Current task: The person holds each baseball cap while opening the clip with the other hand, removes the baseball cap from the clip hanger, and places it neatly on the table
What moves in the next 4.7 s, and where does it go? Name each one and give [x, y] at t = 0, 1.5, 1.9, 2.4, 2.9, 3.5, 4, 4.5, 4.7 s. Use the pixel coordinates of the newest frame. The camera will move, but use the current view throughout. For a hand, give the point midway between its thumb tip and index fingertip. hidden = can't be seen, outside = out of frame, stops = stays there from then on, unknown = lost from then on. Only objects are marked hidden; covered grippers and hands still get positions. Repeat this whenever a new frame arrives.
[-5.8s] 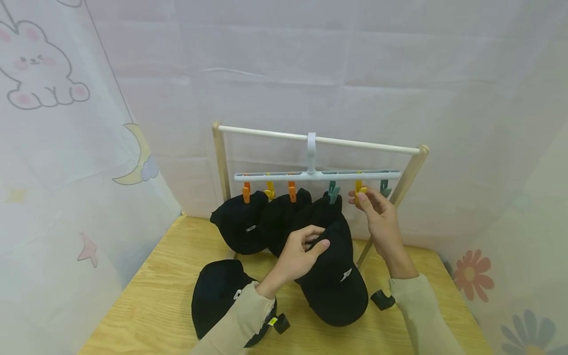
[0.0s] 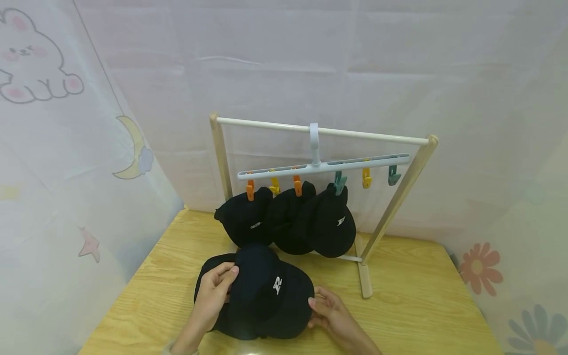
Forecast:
black baseball cap with white R: [268, 291] [255, 296] stops
left hand: [246, 270] [231, 280] [233, 280] [232, 279] [230, 273] [236, 265] [249, 258] [256, 248] [261, 244]
right hand: [313, 302] [299, 306] [300, 308] [300, 310] [306, 299] [316, 285] [330, 268] [339, 256] [343, 249]

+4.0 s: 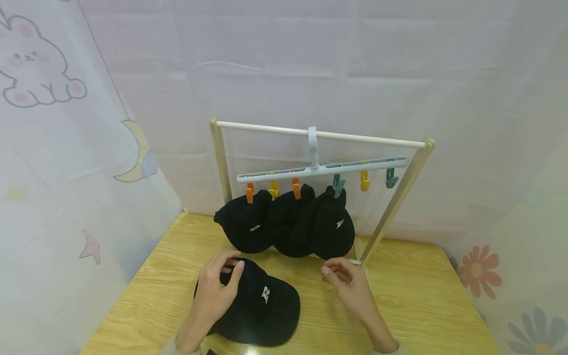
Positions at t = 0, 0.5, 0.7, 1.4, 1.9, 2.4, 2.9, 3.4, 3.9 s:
left hand: [248, 260] [255, 250] [260, 246] [270, 232] [281, 229] [296, 219] [304, 212] [314, 207] unknown
right hand: [329, 270] [337, 258] [342, 251] [346, 230] [351, 214] [353, 197] [352, 188] [350, 181] unknown

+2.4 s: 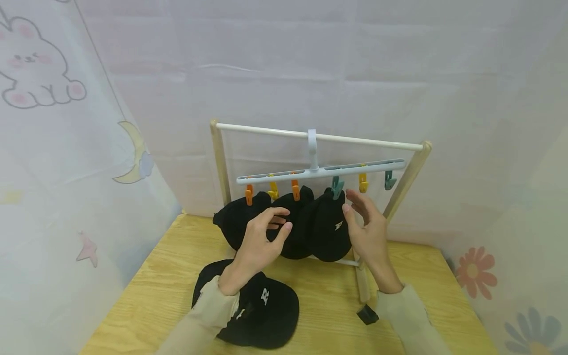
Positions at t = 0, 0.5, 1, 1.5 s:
left hand: [296, 220] [303, 213] [313, 208] unknown
right hand: [352, 199] [351, 190] [349, 183] unknown

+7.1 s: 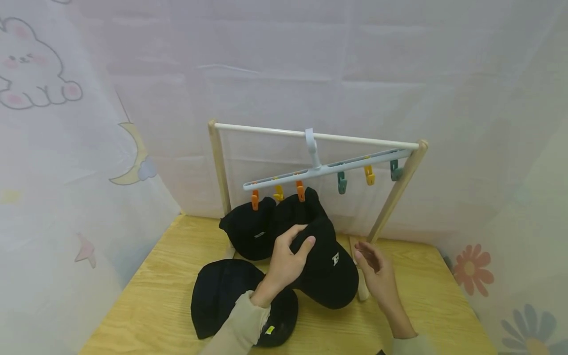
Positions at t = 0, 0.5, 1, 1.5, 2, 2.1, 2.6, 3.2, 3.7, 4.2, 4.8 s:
black baseball cap with white R: [325, 263] [324, 267] [323, 277] [319, 281] [312, 288] [311, 288] [301, 292] [291, 293] [282, 297] [277, 301] [271, 303]
left hand: [322, 234] [321, 240] [318, 248] [309, 255] [300, 261] [297, 262] [286, 267] [275, 269] [266, 274] [259, 278] [253, 280]
right hand: [364, 248] [363, 270] [359, 284] [357, 284] [349, 288] [347, 289] [339, 289] [328, 288] [321, 290] [317, 292] [311, 294]

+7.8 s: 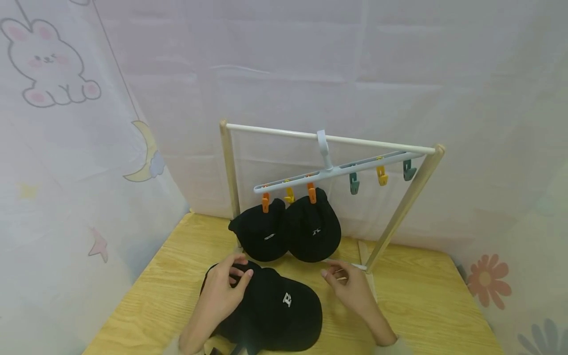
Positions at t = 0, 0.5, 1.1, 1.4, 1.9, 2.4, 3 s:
left hand: [255, 266] [265, 252] [274, 239] [278, 234] [284, 227] [288, 222] [293, 215]
right hand: [329, 270] [334, 248] [332, 224] [329, 217] [327, 206] [327, 199] [321, 192]

